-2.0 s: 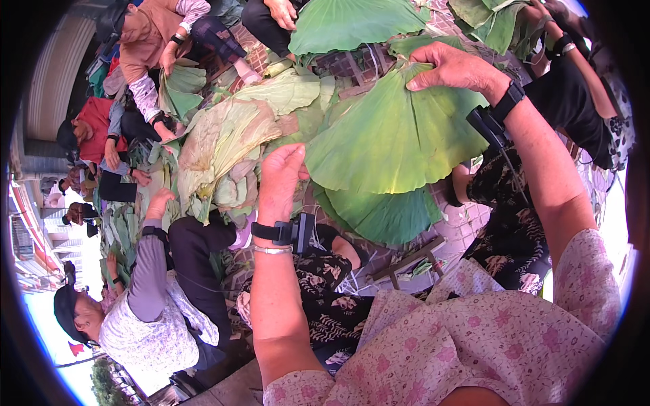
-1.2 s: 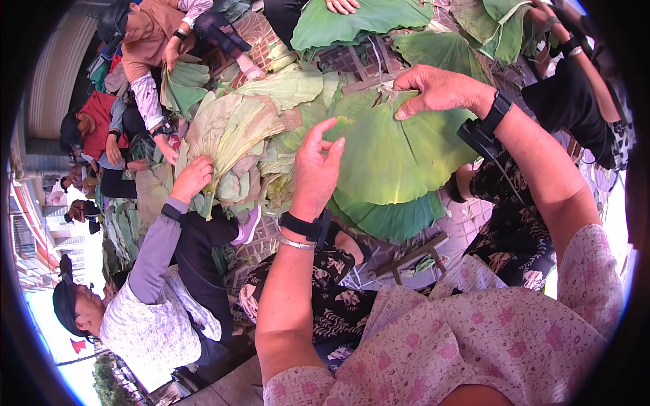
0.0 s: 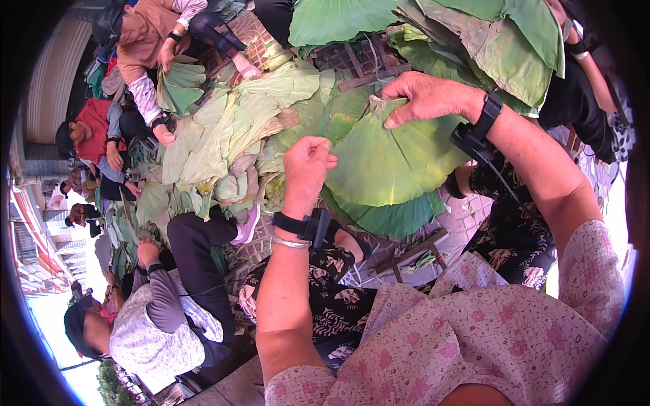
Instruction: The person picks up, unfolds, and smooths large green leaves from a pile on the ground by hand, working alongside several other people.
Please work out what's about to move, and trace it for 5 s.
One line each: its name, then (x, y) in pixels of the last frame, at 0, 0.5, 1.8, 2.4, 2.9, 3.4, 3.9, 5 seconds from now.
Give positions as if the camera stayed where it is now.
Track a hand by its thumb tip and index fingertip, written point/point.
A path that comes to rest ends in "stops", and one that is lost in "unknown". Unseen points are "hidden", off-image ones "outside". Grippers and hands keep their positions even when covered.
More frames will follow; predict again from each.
green lotus leaf with tan underside: (394, 154) (387, 147) (380, 141) (371, 158) (373, 174) (369, 178) (371, 181) (365, 188)
left hand: (328, 141)/(329, 143) (278, 146)/(283, 149) (300, 128)/(282, 119) (356, 145)/(349, 129) (335, 132)/(345, 138) (339, 134)/(343, 135) (345, 136)/(354, 135) (351, 141)/(353, 140)
right hand: (391, 127)/(391, 117) (393, 116)/(392, 107) (392, 116)/(383, 96) (383, 129)/(366, 110) (377, 135)/(341, 108) (376, 130)/(348, 101) (372, 144)/(348, 116) (378, 144)/(343, 121)

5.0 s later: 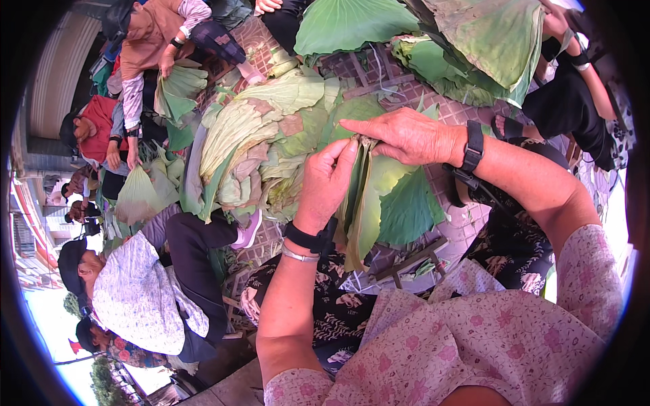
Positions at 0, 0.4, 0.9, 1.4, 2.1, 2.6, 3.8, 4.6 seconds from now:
green lotus leaf with tan underside: (368, 193) (382, 170) (383, 146) (338, 143) (267, 100) (218, 147) (220, 133) (220, 133)
left hand: (355, 147)/(357, 146) (367, 161)/(348, 146) (341, 155)/(319, 150) (341, 160)/(343, 154) (266, 121)/(256, 105) (205, 176)/(207, 177) unknown
right hand: (381, 151)/(348, 127) (383, 146)/(368, 130) (393, 123)/(383, 104) (377, 181)/(359, 167) (366, 160)/(346, 123) (387, 177)/(365, 158) (391, 254)/(387, 244) (386, 226)/(383, 223)

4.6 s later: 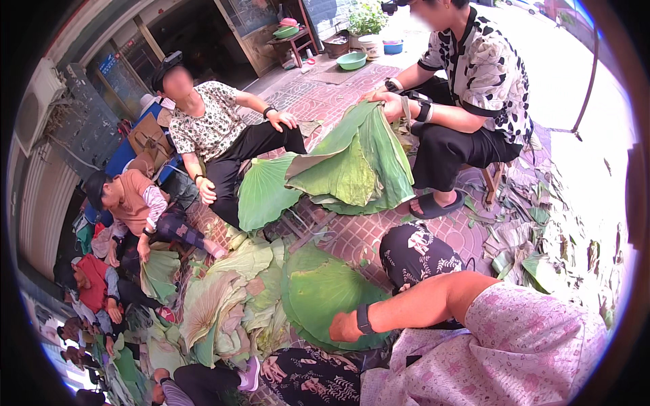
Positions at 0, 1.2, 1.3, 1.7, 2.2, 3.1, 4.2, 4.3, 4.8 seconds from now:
lotus leaf with yellow patch and small hole: (330, 296) (330, 296) (330, 296) (330, 296) (326, 305) (287, 289) (315, 313) (318, 315) (321, 323)
left hand: outside/(219, 368) (372, 314)/(375, 301) (358, 305)/(360, 299) (291, 286)/(295, 283) (269, 305)/(273, 301) (299, 296)/(305, 298) (307, 306)/(310, 302) (310, 305)/(313, 302) (316, 311)/(317, 312)
right hand: (349, 335)/(347, 334) (349, 330)/(347, 328) (355, 331)/(353, 329) (393, 317)/(392, 315) (363, 283)/(368, 273) (318, 306)/(316, 301) (313, 292)/(312, 289) (315, 301)/(315, 297) (318, 305)/(316, 303)

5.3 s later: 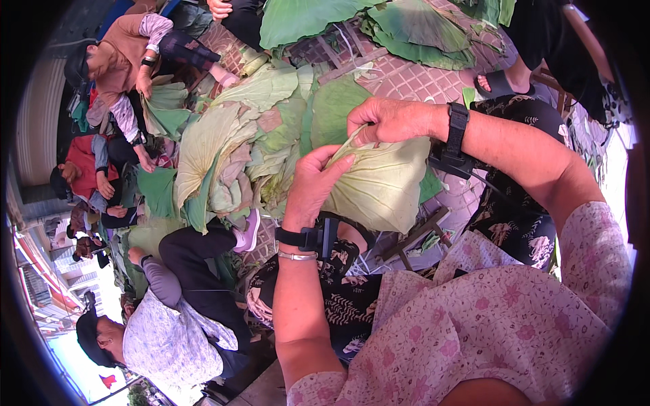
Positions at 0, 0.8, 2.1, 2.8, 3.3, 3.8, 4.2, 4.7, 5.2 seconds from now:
lotus leaf with yellow patch and small hole: (381, 183) (386, 195) (406, 144) (392, 136) (389, 129) (394, 124) (394, 122) (396, 121) (363, 162)
left hand: (353, 159)/(355, 157) (366, 161)/(367, 157) (388, 188)/(377, 169) (333, 166)/(315, 153) (337, 169)/(320, 154) (345, 170)/(328, 154) (350, 172)/(335, 155) (354, 174)/(338, 156) (350, 178)/(339, 172)
right hand: (357, 147)/(359, 146) (357, 161)/(353, 154) (480, 76)/(479, 74) (394, 176)/(392, 153) (373, 181)/(365, 175) (373, 180)/(372, 177) (386, 173)/(386, 170) (392, 167)/(392, 165) (340, 157)/(336, 154)

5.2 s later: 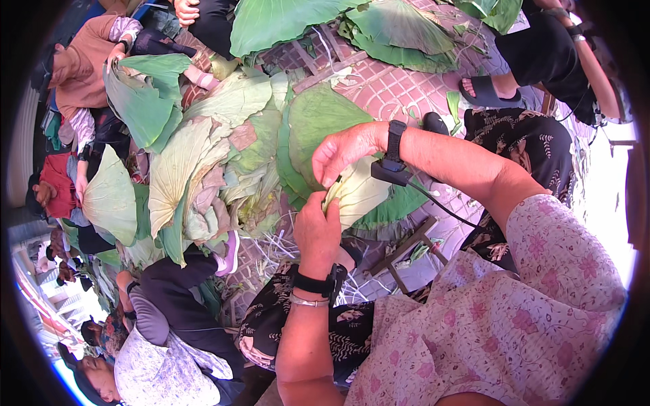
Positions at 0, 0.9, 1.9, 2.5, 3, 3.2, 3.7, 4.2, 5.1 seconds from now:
lotus leaf with yellow patch and small hole: (357, 191) (350, 205) hidden hidden hidden hidden hidden hidden hidden
lotus leaf with brown-edged pale underside: (323, 124) (336, 131) (332, 150) (336, 141) (301, 145) (303, 140) (309, 144) (384, 184) (378, 187)
left hand: (339, 202)/(326, 195) (321, 209)/(317, 206) (318, 166)/(320, 153) (282, 169)/(280, 154) (239, 187)/(234, 165) (241, 187)/(235, 163) (250, 190)/(247, 169) (316, 207)/(319, 190) (329, 198)/(331, 184)
right hand: (326, 178)/(322, 173) (371, 119)/(373, 116) (348, 182)/(346, 171) (350, 228)/(329, 213) (376, 100)/(384, 96) (374, 117)/(378, 118) (381, 105)/(383, 101) (368, 98)/(354, 78) (369, 94)/(364, 73)

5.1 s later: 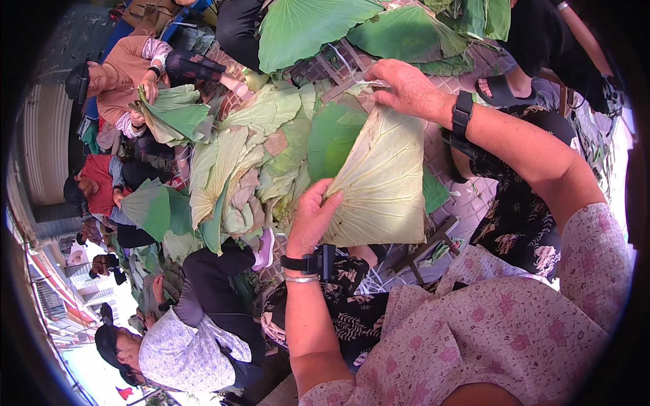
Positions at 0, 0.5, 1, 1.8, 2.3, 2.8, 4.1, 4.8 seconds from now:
lotus leaf with brown-edged pale underside: (381, 183) (378, 184) (370, 164) (362, 153) (355, 146) (358, 145) (361, 144) (356, 152)
left hand: (342, 195)/(345, 183) (358, 185)/(354, 178) (355, 181)/(351, 174) (296, 180)/(293, 171) (276, 179)/(277, 173) (290, 178)/(287, 174) (278, 178)/(284, 177) (267, 181)/(275, 179)
right hand: (373, 104)/(367, 86) (377, 157)/(363, 147) (377, 172)/(367, 161) (379, 97)/(380, 94) (377, 98)/(379, 96) (378, 96)/(379, 92) (376, 86)/(377, 88) (377, 91)/(379, 91)

